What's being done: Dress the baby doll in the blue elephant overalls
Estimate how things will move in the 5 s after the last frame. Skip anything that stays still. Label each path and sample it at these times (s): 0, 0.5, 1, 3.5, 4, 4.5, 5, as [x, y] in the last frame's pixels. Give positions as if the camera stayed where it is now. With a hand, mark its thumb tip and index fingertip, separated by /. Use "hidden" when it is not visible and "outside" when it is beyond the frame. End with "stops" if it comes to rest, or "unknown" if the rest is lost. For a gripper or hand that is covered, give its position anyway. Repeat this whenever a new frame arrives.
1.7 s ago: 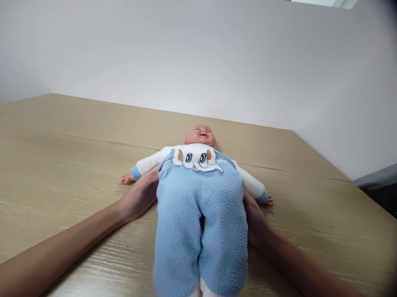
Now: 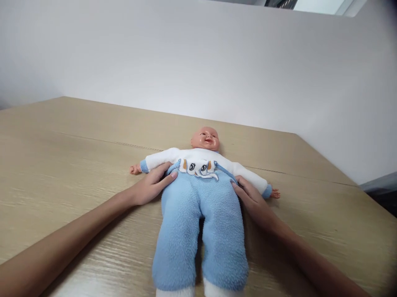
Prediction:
baby doll in white top: [203, 173] [203, 168] [204, 170] [205, 166] [204, 169] stops
blue elephant overalls: [202, 210] [202, 203] [201, 204] [204, 199] [201, 202] stops
left hand: [181, 176]/[176, 178] [179, 160]/[182, 159] [182, 161]/[182, 166] [181, 164]/[176, 167] [173, 160]/[175, 161] [176, 155]/[174, 164] [172, 158]/[174, 158]
right hand: [229, 183]/[232, 191] [232, 172]/[227, 167] [233, 174]/[232, 179] unknown

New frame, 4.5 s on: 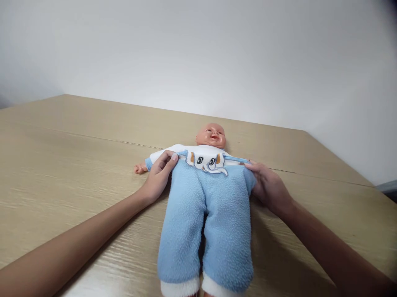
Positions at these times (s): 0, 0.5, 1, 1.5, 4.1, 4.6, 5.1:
left hand: [180, 155]/[179, 164] [176, 157]/[178, 158] [175, 158]/[177, 162] [174, 170]/[178, 166] unknown

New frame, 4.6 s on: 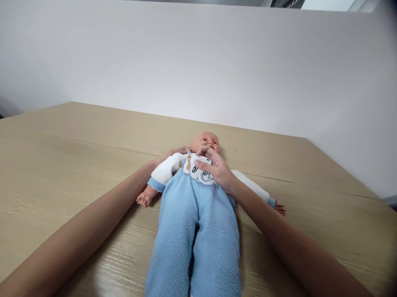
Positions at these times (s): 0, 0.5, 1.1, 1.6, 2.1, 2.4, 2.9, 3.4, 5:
right hand: [194, 162]/[198, 156] [195, 162]/[203, 154] [196, 160]/[202, 153] [204, 166]/[208, 164] [203, 166]/[210, 166] [238, 192]/[242, 174] [262, 202]/[266, 188] [233, 176]/[240, 165] unknown

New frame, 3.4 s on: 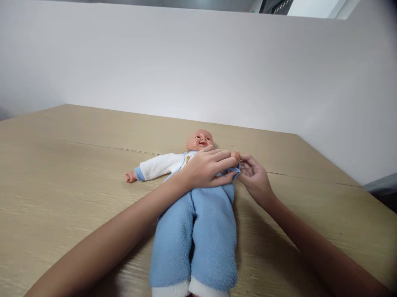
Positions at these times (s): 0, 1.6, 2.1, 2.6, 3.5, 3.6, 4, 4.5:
left hand: [236, 173]/[234, 169] [226, 164]/[223, 162] [217, 157]/[218, 153] [214, 159]/[218, 154] [209, 158]/[214, 155] [210, 158]/[214, 155] [221, 165]/[224, 163] [230, 183]/[222, 183]

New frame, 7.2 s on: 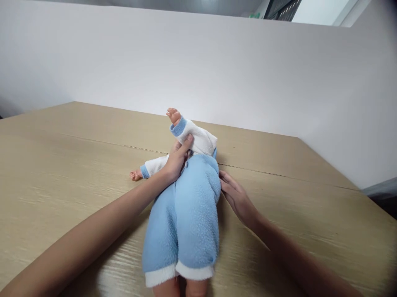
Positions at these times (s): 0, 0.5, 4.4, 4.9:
baby doll in white top: [191, 169] [184, 164] [187, 161] [199, 171]
blue elephant overalls: [184, 205] [175, 199] [173, 193] [187, 199]
left hand: [193, 133]/[195, 139] [175, 125]/[189, 129] [183, 120]/[193, 127] [215, 131]/[211, 131]
right hand: [217, 179]/[210, 173] [204, 168]/[196, 171] [249, 206]/[265, 215] [245, 205]/[257, 211]

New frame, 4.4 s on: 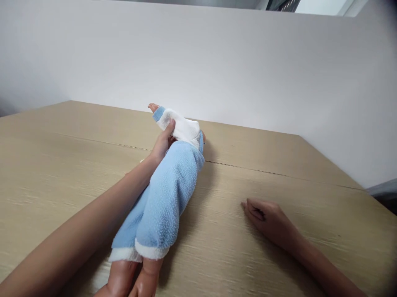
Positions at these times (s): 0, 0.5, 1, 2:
baby doll in white top: [182, 160] [193, 170] [199, 174] [197, 174]
blue elephant overalls: [165, 194] [179, 200] [190, 202] [189, 204]
left hand: [175, 117]/[188, 125] [209, 128]/[206, 128] [240, 181]/[240, 160] [173, 164]/[170, 167]
right hand: [246, 207]/[262, 217] [241, 206]/[254, 213] [269, 180]/[243, 183] [258, 185]/[243, 184]

